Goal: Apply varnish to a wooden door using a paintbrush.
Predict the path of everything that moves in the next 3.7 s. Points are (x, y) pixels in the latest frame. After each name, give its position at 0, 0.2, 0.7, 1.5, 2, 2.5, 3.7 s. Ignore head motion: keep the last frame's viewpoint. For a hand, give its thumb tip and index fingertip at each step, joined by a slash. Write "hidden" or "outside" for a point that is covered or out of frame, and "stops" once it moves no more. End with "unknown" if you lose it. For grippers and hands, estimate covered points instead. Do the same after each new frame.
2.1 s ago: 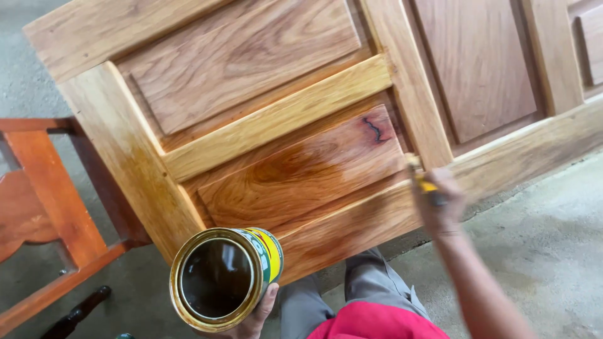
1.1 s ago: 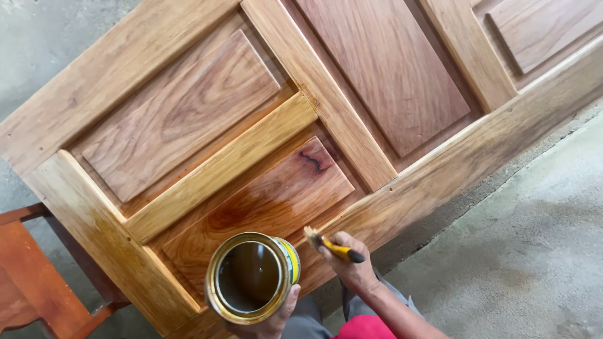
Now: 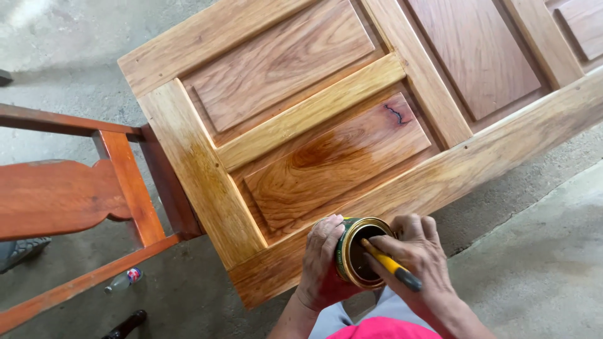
open green and yellow varnish can: (364, 251) (357, 257) (357, 249) (272, 262) (236, 267) (342, 153) (387, 117)
paintbrush with yellow and black handle: (386, 262) (401, 301) (406, 259) (325, 269) (419, 215) (399, 229) (414, 230)
left hand: (379, 273)/(340, 228) (370, 279)/(333, 234) (358, 267)/(331, 236) unknown
right hand: (374, 258)/(374, 241) (383, 284)/(376, 266) (382, 263)/(389, 257) (321, 261)/(328, 262) (412, 208)/(415, 209) (387, 228)/(391, 227) (410, 221)/(416, 219)

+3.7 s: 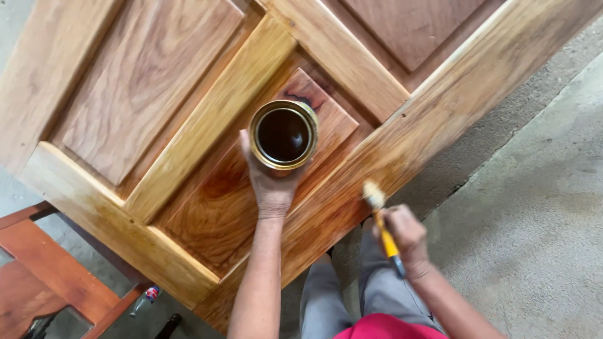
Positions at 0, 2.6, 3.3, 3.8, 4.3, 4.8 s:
open green and yellow varnish can: (285, 134) (307, 146) stops
paintbrush with yellow and black handle: (384, 232) (307, 264) (275, 272) (332, 251) (351, 238) (344, 217)
right hand: (378, 219)/(385, 217) (295, 269)/(303, 263) (265, 276)/(274, 271) (324, 245)/(333, 249) (336, 241)/(343, 236) (346, 213)/(342, 209)

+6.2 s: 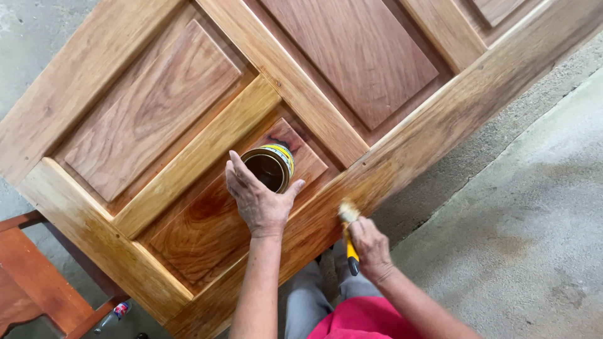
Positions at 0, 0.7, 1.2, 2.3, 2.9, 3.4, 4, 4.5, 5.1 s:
open green and yellow varnish can: (268, 169) (200, 230) (189, 239) (184, 236) stops
paintbrush with yellow and black handle: (350, 239) (343, 240) (386, 180) (322, 186) (327, 140) (322, 168) (332, 154) (322, 172) (323, 141)
left hand: (302, 182)/(229, 152) (228, 228)/(153, 230) (223, 237)/(146, 246) (225, 234)/(155, 235) stops
right hand: (353, 226)/(357, 220) (336, 235)/(343, 235) (374, 175)/(381, 180) (319, 194)/(329, 186) (317, 146)/(334, 142) (325, 178)/(331, 177) (330, 157)/(333, 154) (326, 181)/(331, 175) (313, 145)/(322, 144)

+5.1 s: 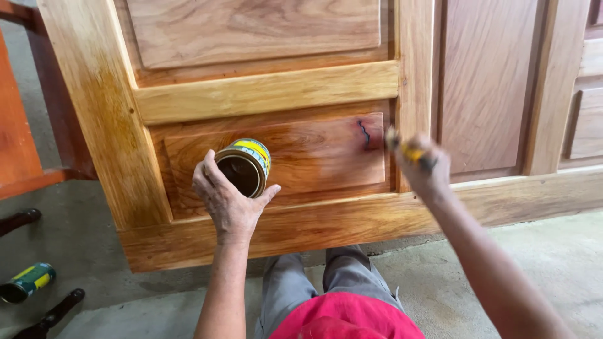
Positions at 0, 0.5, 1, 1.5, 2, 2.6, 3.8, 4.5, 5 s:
paintbrush with yellow and black handle: (409, 152) (403, 155) (389, 168) (407, 176) (407, 136) (412, 132) (308, 160) (340, 160) (302, 195)
right hand: (396, 149)/(404, 153) (397, 162)/(404, 165) (392, 180)/(399, 182) (392, 180)/(401, 185) (398, 130)/(408, 132) (396, 133)/(410, 137) (309, 152)/(316, 156) (333, 153)/(341, 157) (275, 189)/(287, 183)

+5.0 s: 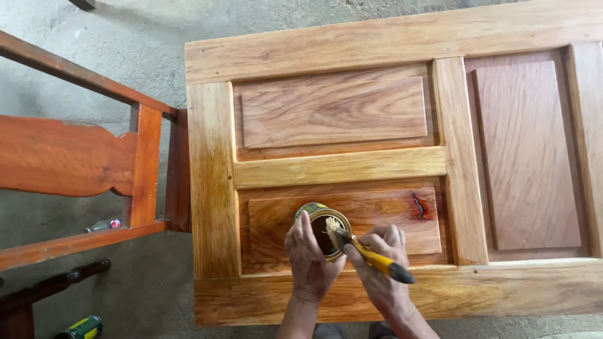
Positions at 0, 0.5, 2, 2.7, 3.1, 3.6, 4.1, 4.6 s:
open green and yellow varnish can: (322, 231) (325, 231) (324, 231) (246, 285) (250, 286) (246, 286) (250, 281) (250, 282)
paintbrush with yellow and black handle: (371, 255) (347, 256) (378, 215) (317, 214) (429, 208) (353, 221) (357, 244) (467, 247)
left hand: (345, 249)/(302, 212) (341, 243)/(317, 209) (339, 250)/(297, 206) (261, 296)/(204, 276) (268, 300)/(216, 278) (260, 301)/(214, 276) (269, 294)/(220, 273) (268, 295)/(220, 274)
right hand: (348, 248)/(358, 245) (349, 253)/(335, 233) (368, 214)/(373, 213) (309, 216)/(317, 215) (415, 202)/(420, 207) (344, 221)/(348, 220) (346, 242)/(357, 242) (449, 238)/(456, 245)

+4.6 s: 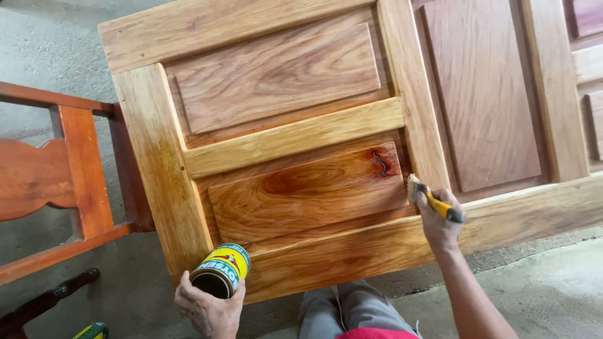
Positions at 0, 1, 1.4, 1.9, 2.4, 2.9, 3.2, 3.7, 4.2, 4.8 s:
paintbrush with yellow and black handle: (434, 201) (425, 201) (430, 187) (407, 184) (373, 198) (432, 165) (404, 153) (419, 151) (438, 204) (388, 151)
right hand: (417, 194)/(424, 200) (413, 199)/(419, 204) (417, 181)/(425, 187) (398, 182)/(408, 185) (366, 190)/(373, 195) (415, 162)/(422, 166) (395, 154)/(404, 155) (409, 150)/(418, 153) (425, 204)/(434, 207) (395, 142)/(393, 143)

